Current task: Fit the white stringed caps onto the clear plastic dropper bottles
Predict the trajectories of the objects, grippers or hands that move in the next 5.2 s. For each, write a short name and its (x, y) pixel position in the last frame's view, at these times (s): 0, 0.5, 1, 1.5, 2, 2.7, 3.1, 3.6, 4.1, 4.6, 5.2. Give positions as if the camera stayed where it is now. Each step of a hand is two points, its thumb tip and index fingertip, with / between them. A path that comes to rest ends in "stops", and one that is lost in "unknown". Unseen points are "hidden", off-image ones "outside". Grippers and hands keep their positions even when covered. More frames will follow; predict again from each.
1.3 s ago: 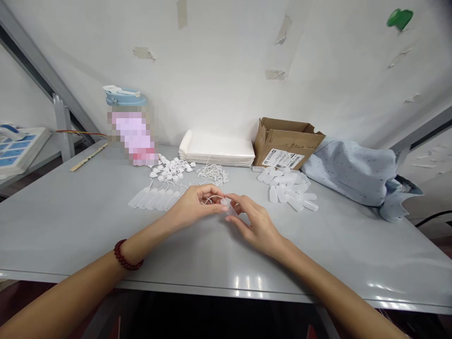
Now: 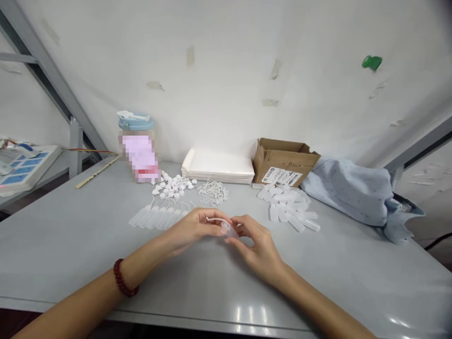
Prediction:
clear dropper bottle with white stringed cap: (230, 230) (227, 227) (230, 224) (230, 230) (233, 226) (202, 218) (199, 222) stops
left hand: (227, 231)/(233, 223) (223, 226)/(228, 221) (224, 221)/(231, 221) (224, 228)/(231, 225) (232, 237)/(235, 213) (200, 229)/(206, 208) (196, 233)/(203, 214) (197, 235)/(203, 215) (199, 238)/(206, 218) (198, 235)/(204, 223) (199, 236)/(207, 212)
right hand: (227, 235)/(228, 222) (227, 234)/(225, 219) (231, 233)/(226, 219) (229, 238)/(225, 224) (232, 223)/(235, 218) (224, 235)/(222, 225) stops

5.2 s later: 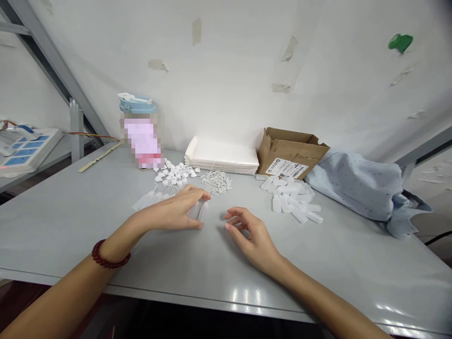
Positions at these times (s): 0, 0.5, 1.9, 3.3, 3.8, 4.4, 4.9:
left hand: (202, 225)/(210, 202) (207, 225)/(213, 203) (200, 222)/(207, 208) (197, 220)/(209, 207) (213, 193)/(214, 192) unknown
right hand: (228, 225)/(226, 214) (229, 226)/(227, 213) (229, 224)/(228, 213) (233, 219)/(232, 210) (265, 192)/(266, 187) (272, 194)/(268, 184) (270, 195)/(265, 187)

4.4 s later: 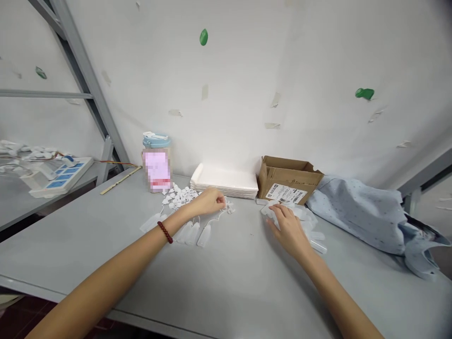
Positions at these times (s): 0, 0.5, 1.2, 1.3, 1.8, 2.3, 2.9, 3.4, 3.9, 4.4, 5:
clear plastic dropper bottle: hidden hidden (287, 212) (287, 213) (281, 215) (240, 226) (240, 229) (239, 230) (236, 232) stops
white stringed cap: hidden (217, 192) (212, 201) (213, 201) (217, 209) (234, 221) (237, 223) (237, 224) (235, 223) (233, 223) (233, 227)
right hand: (271, 219)/(267, 209) (270, 221)/(265, 212) (287, 212)/(282, 206) (287, 213)/(280, 207) (286, 217)/(277, 211) (242, 232)/(236, 221) (241, 236)/(236, 216) (241, 236)/(236, 220) (237, 238)/(234, 225) stops

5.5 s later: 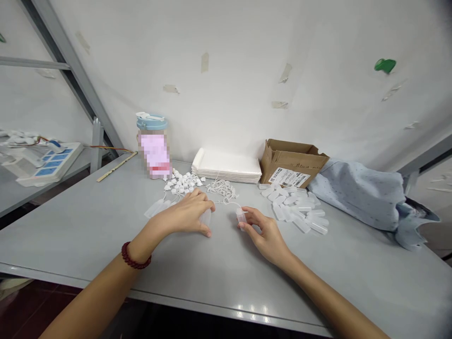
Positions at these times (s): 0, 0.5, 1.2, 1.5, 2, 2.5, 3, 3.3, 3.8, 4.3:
clear plastic dropper bottle: (241, 217) (241, 218) (217, 216) (210, 216) (209, 215) (211, 216) (214, 217) stops
white stringed cap: (239, 209) (239, 210) (220, 209) (216, 209) (214, 210) (215, 211) (217, 211) (215, 211) (215, 211) (215, 205)
left hand: (211, 236)/(214, 214) (211, 235)/(214, 213) (209, 235)/(214, 211) (208, 234)/(214, 213) (206, 233)/(212, 211) (212, 238)/(214, 220) (214, 234)/(218, 216) (213, 233)/(217, 216) (213, 234)/(217, 214) (218, 228)/(217, 198)
right hand: (242, 222)/(239, 211) (241, 222)/(239, 211) (221, 214)/(220, 215) (217, 217)/(217, 218) (216, 217)/(213, 218) (217, 218)/(214, 215) (221, 218)/(220, 214) (220, 219)/(219, 213) (227, 207)/(226, 205) (242, 195)/(238, 190)

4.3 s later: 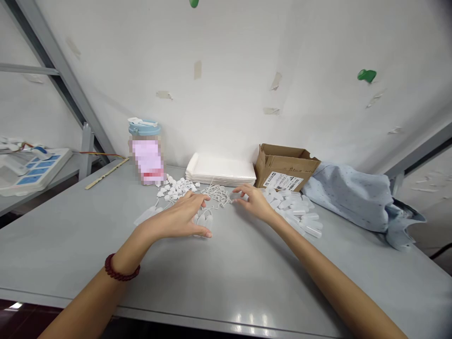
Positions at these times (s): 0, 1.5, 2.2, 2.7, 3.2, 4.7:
clear plastic dropper bottle: hidden hidden hidden (273, 207) (241, 213) (232, 220)
white stringed cap: (234, 195) (226, 201) (232, 220) (220, 201) (227, 210) (233, 211)
left hand: (212, 235)/(211, 204) (221, 208)/(223, 204) (230, 219)/(230, 227) (218, 201)/(220, 205) (225, 210)/(227, 212) (231, 222)/(237, 210)
right hand: (236, 200)/(232, 195) (228, 198)/(231, 201) (243, 208)/(239, 209) (273, 213)/(275, 213) (242, 217)/(242, 213) (231, 222)/(231, 215)

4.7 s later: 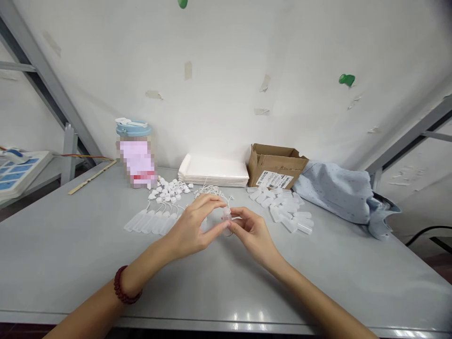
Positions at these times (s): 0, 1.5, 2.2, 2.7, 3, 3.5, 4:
clear plastic dropper bottle: (227, 219) (211, 226) (210, 224) (214, 226) stops
white stringed cap: (227, 210) (212, 217) (211, 216) (216, 215) stops
left hand: (225, 221)/(231, 209) (208, 232)/(217, 217) (210, 233)/(215, 219) (211, 235)/(214, 215) (217, 214)/(217, 208) (225, 201)/(225, 209) (220, 188)/(222, 190)
right hand: (226, 221)/(225, 214) (213, 233)/(210, 222) (214, 224)/(208, 210) unknown

